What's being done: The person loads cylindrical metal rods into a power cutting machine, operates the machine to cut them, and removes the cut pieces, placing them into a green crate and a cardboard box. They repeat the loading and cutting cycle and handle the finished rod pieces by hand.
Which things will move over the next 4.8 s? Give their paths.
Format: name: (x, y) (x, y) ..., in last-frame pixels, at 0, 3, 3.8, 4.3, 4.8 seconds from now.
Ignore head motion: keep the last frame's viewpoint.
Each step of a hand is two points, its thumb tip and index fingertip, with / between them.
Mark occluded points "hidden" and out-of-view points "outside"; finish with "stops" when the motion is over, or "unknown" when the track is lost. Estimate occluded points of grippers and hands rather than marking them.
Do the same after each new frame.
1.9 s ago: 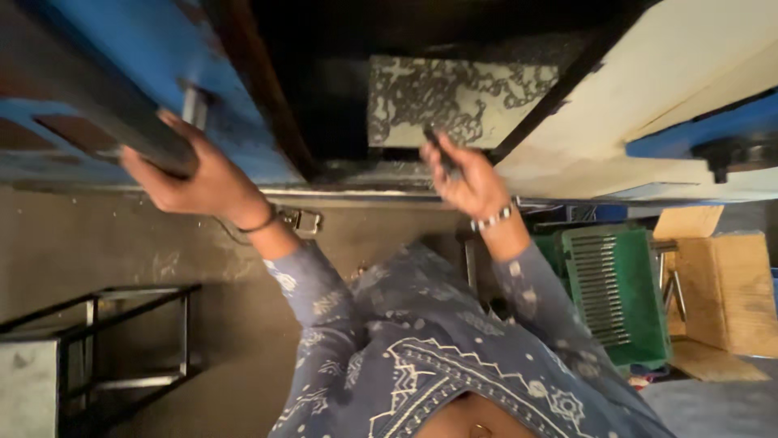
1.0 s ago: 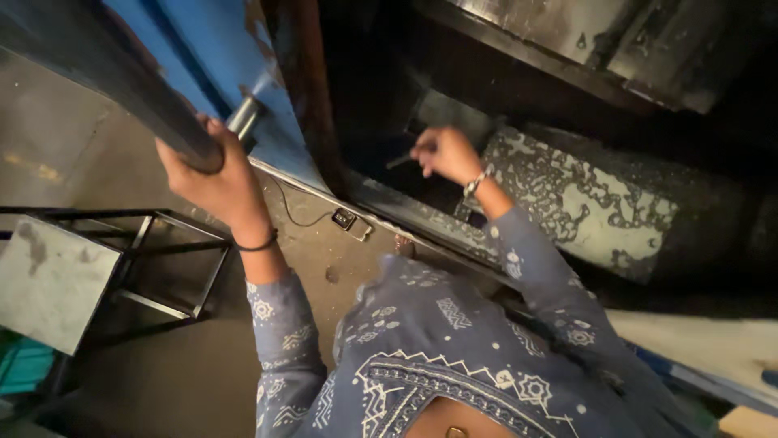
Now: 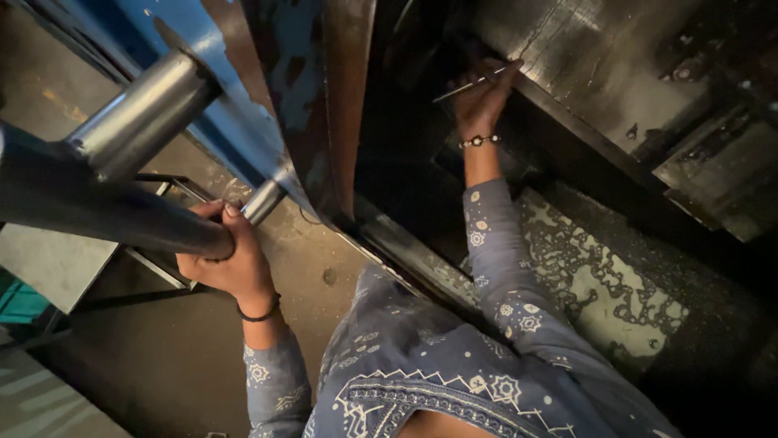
blue sliding machine door with steel handle: (194, 91) (338, 196) (449, 336) stops
left hand: (229, 208)/(221, 207) (336, 236)/(306, 220) outside outside outside
right hand: (531, 59)/(490, 55) outside outside outside outside

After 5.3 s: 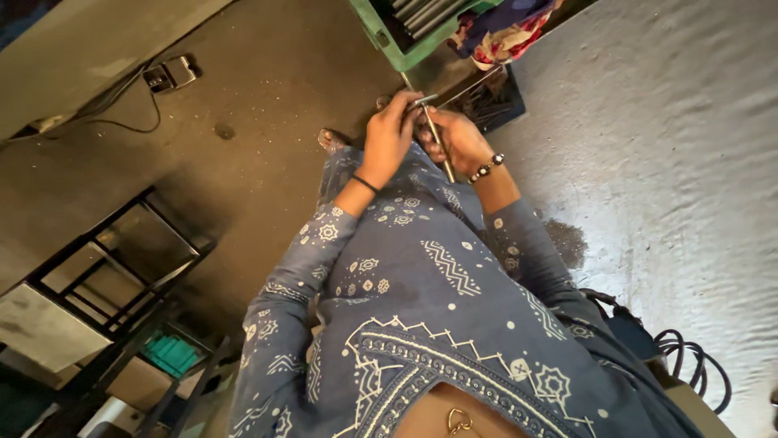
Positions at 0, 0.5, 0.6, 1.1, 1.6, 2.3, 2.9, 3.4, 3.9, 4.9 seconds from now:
cylindrical metal rod: (439, 144) (447, 150) (447, 152) (456, 141) (410, 151) (425, 121) outside outside outside hidden
small metal gauge: (422, 102) (431, 101) (430, 103) (400, 133) (359, 133) (386, 105) (457, 113) hidden hidden hidden
left hand: (416, 110)/(417, 95) (415, 115)/(432, 91) (415, 114)/(432, 92) (388, 138)/(404, 111) (348, 141)/(365, 110) (376, 109)/(388, 80) (460, 103)/(468, 90) (381, 111)/(380, 93) (332, 222)/(325, 222) (250, 269)/(249, 263)
right hand: (431, 109)/(421, 121) (439, 113)/(427, 127) (438, 115)/(425, 129) (456, 84)/(460, 123) (400, 104)/(380, 138) (437, 81)/(421, 100) outside outside outside (230, 287)/(228, 283)

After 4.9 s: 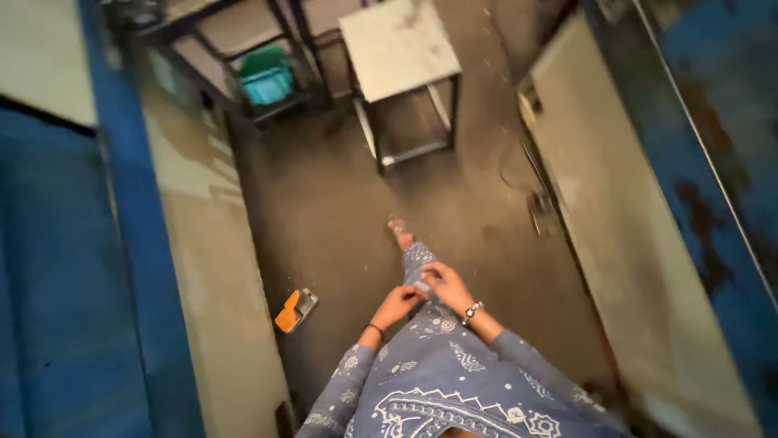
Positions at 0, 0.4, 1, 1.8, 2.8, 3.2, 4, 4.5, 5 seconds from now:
cylindrical metal rod: hidden hidden hidden hidden outside (151, 19) outside outside outside
left hand: (423, 290)/(428, 290) (327, 173)/(330, 169) (237, 80)/(240, 75) (140, 11)/(140, 11) (204, 79)/(198, 78) (210, 128)/(207, 127) outside outside outside
right hand: (415, 272)/(414, 265) (363, 142)/(362, 139) (259, 74)/(258, 73) outside outside outside/(113, 6) outside outside outside

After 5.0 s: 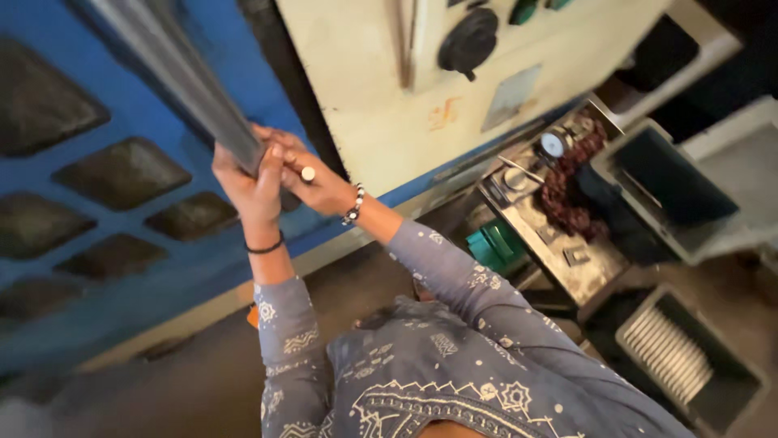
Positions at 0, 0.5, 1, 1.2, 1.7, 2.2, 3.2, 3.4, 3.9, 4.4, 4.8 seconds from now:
right hand: (273, 173)/(258, 154) (266, 177)/(247, 158) (278, 176)/(256, 155) (290, 172)/(266, 155) (275, 180)/(258, 161) (274, 177)/(254, 149) (268, 181)/(251, 155) stops

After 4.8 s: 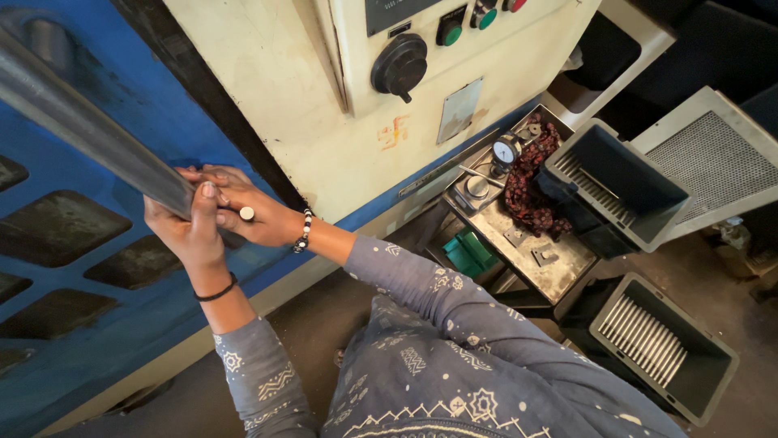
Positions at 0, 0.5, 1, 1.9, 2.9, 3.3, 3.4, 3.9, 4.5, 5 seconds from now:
cylindrical metal rod: (247, 214) (244, 215) (241, 213) (238, 214) (241, 212) (249, 203) (252, 201) (257, 199) (256, 196) (264, 187)
left hand: (207, 183)/(191, 177) (203, 184)/(188, 178) (200, 182)/(187, 176) (198, 184)/(183, 177) (200, 183)/(184, 176) (209, 174)/(192, 167) (212, 170)/(194, 164) (219, 166)/(199, 161) (212, 166)/(192, 158) (218, 159)/(201, 154)
right hand: (210, 222)/(187, 196) (208, 223)/(184, 196) (207, 220)/(185, 194) (202, 223)/(179, 195) (205, 220)/(182, 191) (214, 209)/(191, 187) (219, 203)/(198, 178) (225, 199)/(203, 176) (222, 202)/(199, 181) (233, 191)/(213, 173)

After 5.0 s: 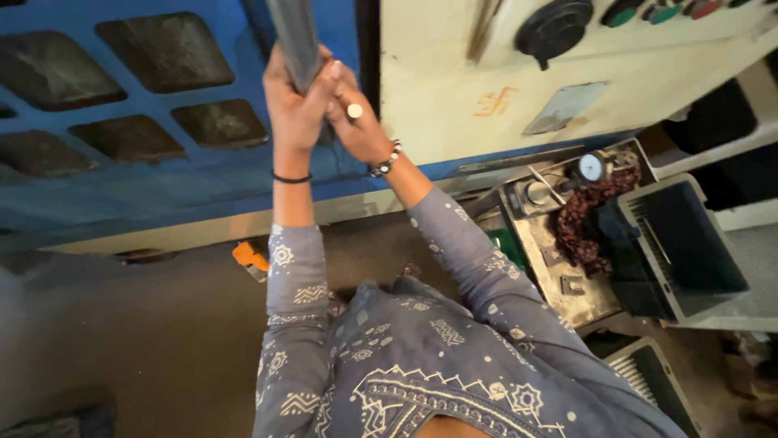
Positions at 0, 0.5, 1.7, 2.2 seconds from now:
cylindrical metal rod: (354, 112) (359, 112) (345, 112) (337, 114)
right hand: (326, 103)/(315, 78) (330, 103)/(315, 80) (316, 104)/(307, 67) (306, 105)/(297, 74)

